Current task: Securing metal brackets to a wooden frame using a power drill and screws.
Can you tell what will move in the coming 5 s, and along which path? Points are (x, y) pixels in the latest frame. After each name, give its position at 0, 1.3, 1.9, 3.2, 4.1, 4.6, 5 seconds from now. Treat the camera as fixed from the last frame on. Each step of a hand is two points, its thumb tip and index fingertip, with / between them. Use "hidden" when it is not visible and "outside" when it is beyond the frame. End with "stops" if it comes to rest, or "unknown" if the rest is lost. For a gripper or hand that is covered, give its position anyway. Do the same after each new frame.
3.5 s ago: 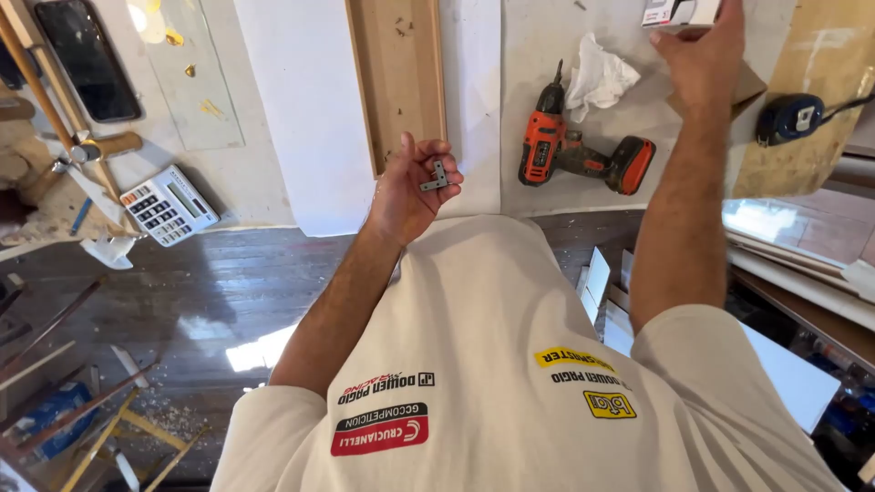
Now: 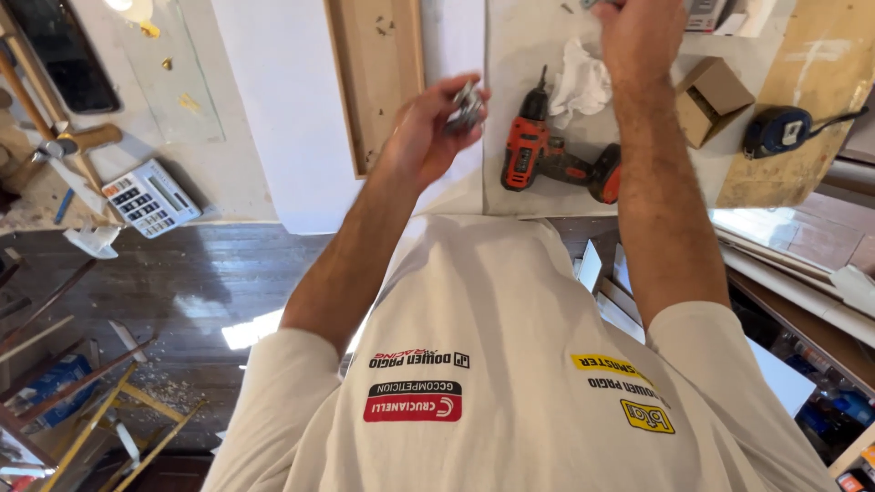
L-shaped metal bracket: hidden (413, 142) (329, 179) (334, 178) stops
left hand: (456, 102)/(476, 79) (328, 156)/(326, 137) (336, 178)/(314, 154) (350, 176)/(334, 158) (353, 179)/(334, 154) unknown

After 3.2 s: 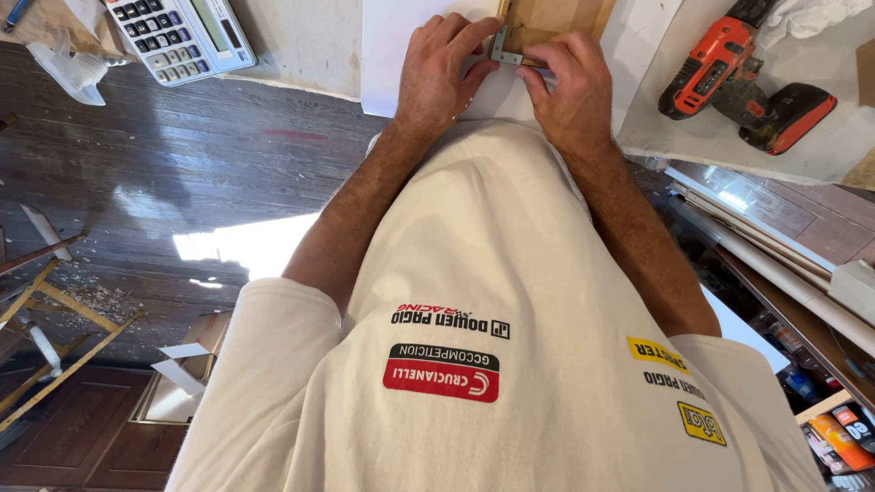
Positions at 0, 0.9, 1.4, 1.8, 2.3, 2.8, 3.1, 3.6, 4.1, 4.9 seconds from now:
L-shaped metal bracket: hidden hidden hidden hidden (571, 45) (584, 78) (571, 84) (585, 89) (590, 65) (588, 67)
right hand: (516, 67)/(527, 52) (522, 62)/(529, 54) (549, 56)/(556, 45) (556, 62)/(557, 54) (588, 59)/(586, 52) (607, 58)/(591, 48) (574, 97)/(578, 82) (569, 99)/(584, 92) (589, 84)/(615, 50) (587, 83)/(604, 51)

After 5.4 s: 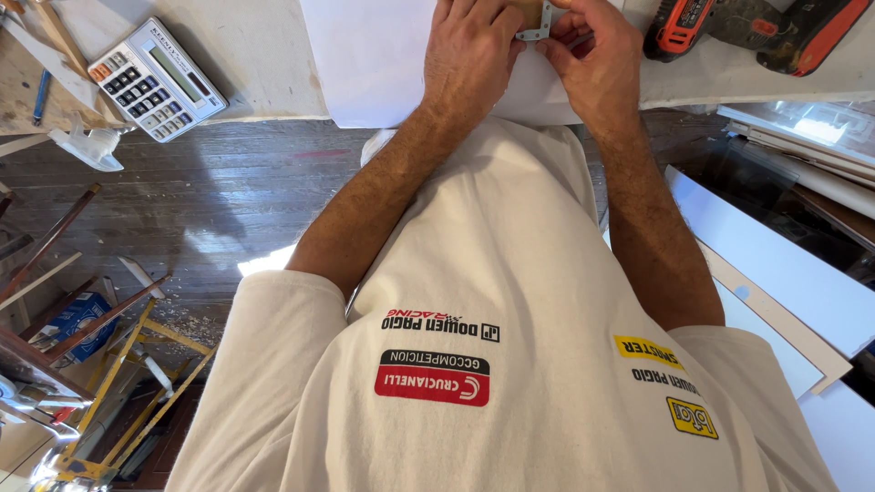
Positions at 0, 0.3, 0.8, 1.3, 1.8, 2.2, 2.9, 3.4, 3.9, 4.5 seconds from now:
L-shaped metal bracket: (440, 32) (440, 32) (440, 32) (441, 37) (443, 35) (446, 35) (450, 37) (452, 35) (458, 42) (458, 42)
left hand: (518, 42)/(510, 33) (520, 46)/(517, 23) (441, 55)/(418, 8) (437, 50)/(431, 10) (437, 46)/(429, 8) (439, 45)/(428, 11) (442, 45)/(428, 11) (442, 47)/(428, 7) outside outside
right hand: (542, 46)/(549, 3) (542, 46)/(549, 3) (471, 64)/(484, 29) (456, 43)/(465, 31) (454, 43)/(462, 31) (457, 44)/(464, 30) (455, 42)/(463, 30) (453, 48)/(463, 19) (717, 49)/(723, 43) (564, 89)/(577, 88)

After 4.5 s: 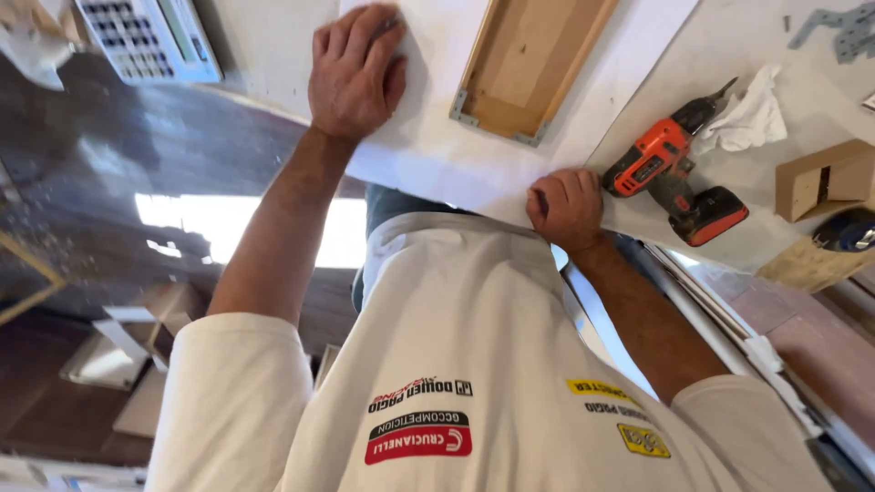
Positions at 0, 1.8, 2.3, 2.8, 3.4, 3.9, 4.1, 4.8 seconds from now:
orange and black cordless drill: (659, 164) (659, 164) (659, 164) (659, 164) (662, 151) (625, 143) (586, 112) (579, 90)
right hand: (532, 191)/(541, 191) (516, 183)/(535, 190) (497, 215)/(521, 193) (488, 220)/(512, 188) (617, 220)/(661, 186) (565, 184)/(579, 169) (529, 162)/(538, 146) (531, 146)/(534, 125)

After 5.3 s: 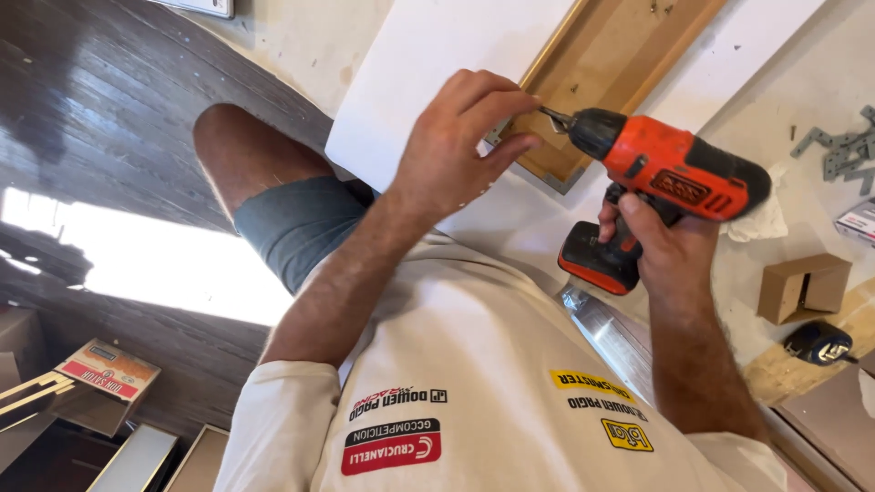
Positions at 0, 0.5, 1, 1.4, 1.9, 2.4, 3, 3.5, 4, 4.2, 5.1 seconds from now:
orange and black cordless drill: (659, 175) (686, 202) (681, 206) (663, 217) (631, 209) (623, 186) (641, 195) (648, 215) (639, 186) (633, 182) (645, 188)
small screw: hidden (558, 115) (558, 121) (540, 129) hidden hidden (504, 126) hidden hidden hidden hidden
left hand: (539, 134)/(532, 102) (557, 123)/(559, 107) (556, 124)/(559, 112) (538, 129)/(540, 121) (495, 146)/(491, 111) (452, 137)/(447, 114) (496, 131)/(502, 124) (512, 143)/(514, 143) (457, 121)/(454, 118) (455, 122)/(453, 117) (483, 157)/(502, 121)
right hand: (624, 195)/(621, 175) (647, 221)/(649, 197) (640, 223)/(643, 204) (620, 229)/(624, 215) (595, 223)/(603, 222) (582, 202)/(582, 187) (605, 219)/(581, 197) (605, 226)/(605, 211) (625, 208)/(591, 206) (631, 203)/(600, 204) (626, 209)/(597, 204)

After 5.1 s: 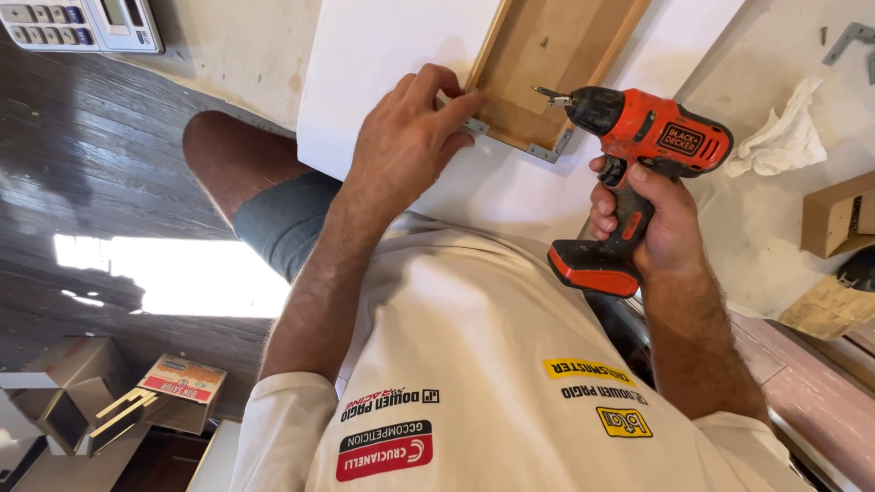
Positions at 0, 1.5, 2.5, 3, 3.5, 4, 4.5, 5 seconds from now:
orange and black cordless drill: (654, 139) (657, 128) (729, 174) (701, 207) stops
L-shaped metal bracket: (469, 122) (479, 105) (465, 102) (458, 101) (450, 106) (452, 125) (457, 113) (457, 111)
left hand: (466, 139)/(476, 98) (476, 122)/(473, 119) (483, 85)/(488, 88) (442, 94)/(456, 70) (434, 103)/(451, 62) (438, 119)/(464, 74) (457, 125)/(458, 79) (462, 118)/(459, 78)
right hand: (632, 170)/(600, 167) (624, 163)/(612, 145) (663, 172)/(672, 156) (642, 184)/(668, 159) (591, 257)/(620, 250) (461, 130)/(475, 125) (467, 122)/(476, 115) (469, 119)/(478, 111)

